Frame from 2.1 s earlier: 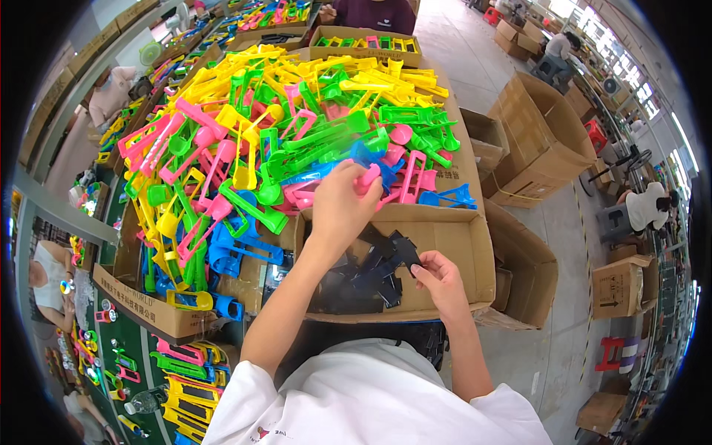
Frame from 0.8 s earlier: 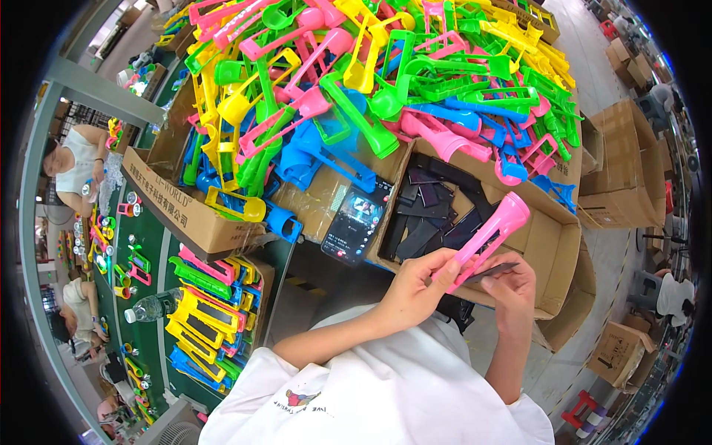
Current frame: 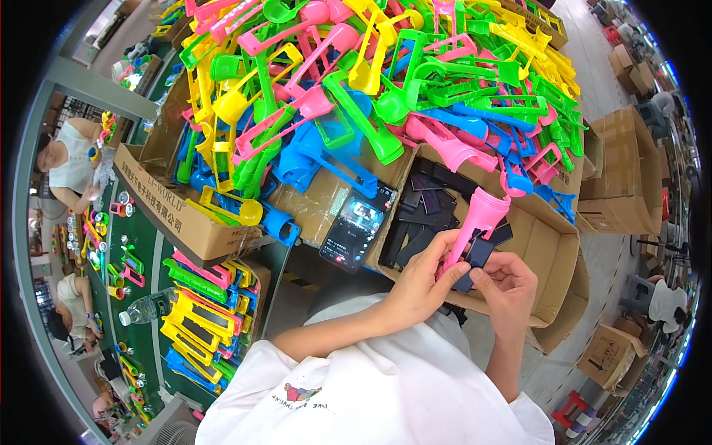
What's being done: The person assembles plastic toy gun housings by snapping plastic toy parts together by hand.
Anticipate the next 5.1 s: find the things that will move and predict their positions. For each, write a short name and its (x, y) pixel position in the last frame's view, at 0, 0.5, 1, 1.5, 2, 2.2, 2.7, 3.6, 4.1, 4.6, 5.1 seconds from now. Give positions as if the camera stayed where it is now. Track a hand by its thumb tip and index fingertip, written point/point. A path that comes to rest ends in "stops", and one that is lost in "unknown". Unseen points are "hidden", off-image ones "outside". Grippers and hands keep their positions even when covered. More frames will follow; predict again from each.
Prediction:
pink plastic toy housing: (476, 230) (480, 236) (479, 247) (482, 254) (476, 253) (475, 264) (471, 255) (412, 249) (179, 352) (188, 332) (188, 332)
black rectangular panel: (474, 263) (478, 261) (475, 266) (470, 267) (468, 272) (462, 281) (457, 275) (411, 272) (183, 354) (187, 347) (191, 339)
left hand: (466, 264)/(467, 238) (471, 269)/(470, 250) (468, 272)/(475, 239) (470, 260)/(479, 240) (461, 272)/(467, 249) (461, 271)/(473, 253) (456, 280)/(456, 248) (413, 300)/(397, 262) (193, 353)/(181, 353) (194, 329)/(186, 326) (346, 201)/(361, 178)
right hand: (474, 272)/(483, 258) (476, 271)/(485, 259) (466, 278)/(491, 238) (472, 260)/(487, 241) (474, 271)/(483, 241) (470, 276)/(481, 252) (479, 262)/(483, 242) (411, 294)/(416, 267) (398, 274)/(395, 259) (463, 239)/(471, 226) (470, 256)/(476, 251)

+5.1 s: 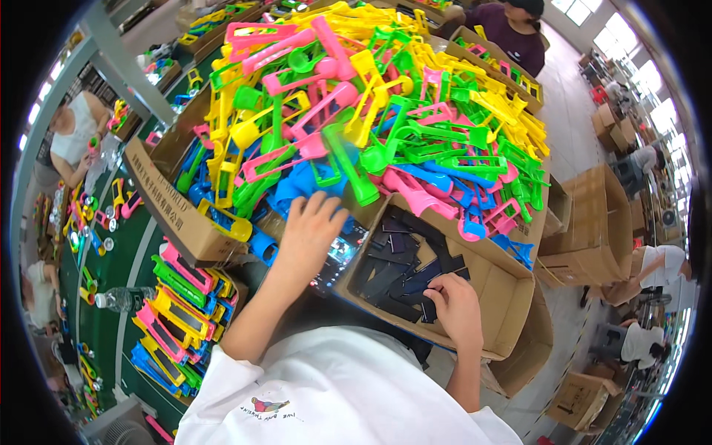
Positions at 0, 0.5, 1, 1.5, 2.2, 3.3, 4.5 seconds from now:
pink plastic toy housing: hidden hidden (473, 199) (453, 186) (427, 275) (419, 276) (405, 305)
black rectangular panel: hidden (446, 280) (465, 278) (447, 300) (451, 325) (417, 294) (398, 319)
blue plastic toy housing: hidden (475, 214) (479, 181) (444, 141) (452, 167) stops
left hand: (327, 233)/(342, 215) (450, 250)/(474, 219) (483, 206)/(477, 166) (459, 167)/(441, 136) (420, 234)/(427, 216) (408, 275)/(420, 261) (395, 311)/(408, 289)
right hand: (430, 292)/(436, 289) (455, 289)/(459, 286) (477, 298)/(480, 291) (462, 302)/(463, 293) (463, 319)/(459, 307) (419, 290)/(425, 285) (398, 315)/(413, 290)

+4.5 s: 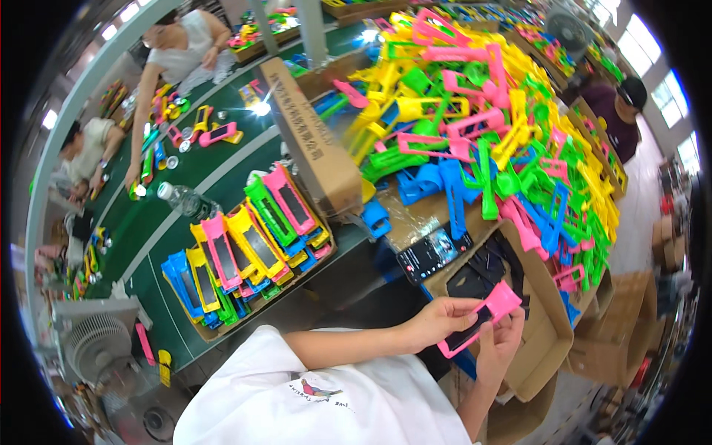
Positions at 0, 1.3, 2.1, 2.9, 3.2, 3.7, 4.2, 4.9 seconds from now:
pink plastic toy housing: (481, 318) (298, 314) (195, 261) (203, 265) stops
black rectangular panel: (468, 328) (301, 322) (202, 266) stops
left hand: (477, 318)/(490, 305) (290, 329)/(285, 309) (206, 275)/(191, 266) (181, 290)/(175, 285) (178, 286)/(163, 273) (183, 267)/(175, 250) (179, 272)/(172, 254) (185, 275)/(175, 260)
right hand: (481, 322)/(500, 305) (302, 347)/(308, 340) (249, 344)/(250, 329) (304, 352)/(305, 341) stops

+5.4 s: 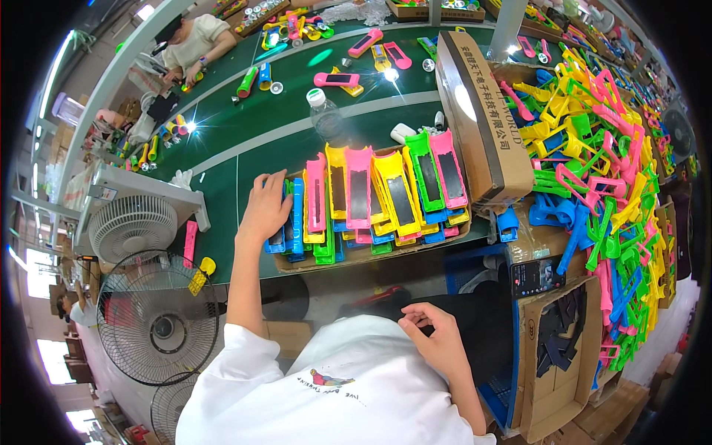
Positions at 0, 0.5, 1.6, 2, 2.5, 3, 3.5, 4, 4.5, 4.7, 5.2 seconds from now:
black rectangular panel: (317, 199) (317, 199) (319, 197) (320, 195) (319, 195) (332, 199) (349, 204) (371, 211) hidden hidden hidden
pink plastic toy housing: (605, 289) (605, 289) (605, 289) (605, 289) (605, 289) (605, 289) (605, 289) (605, 289) (604, 306) (617, 318) (643, 272)
black rectangular panel: hidden hidden hidden hidden hidden hidden hidden hidden hidden (570, 335) (574, 362)
left hand: (288, 198)/(285, 172) (298, 232)/(299, 197) (290, 226)/(305, 192) (293, 224)/(300, 192) unknown

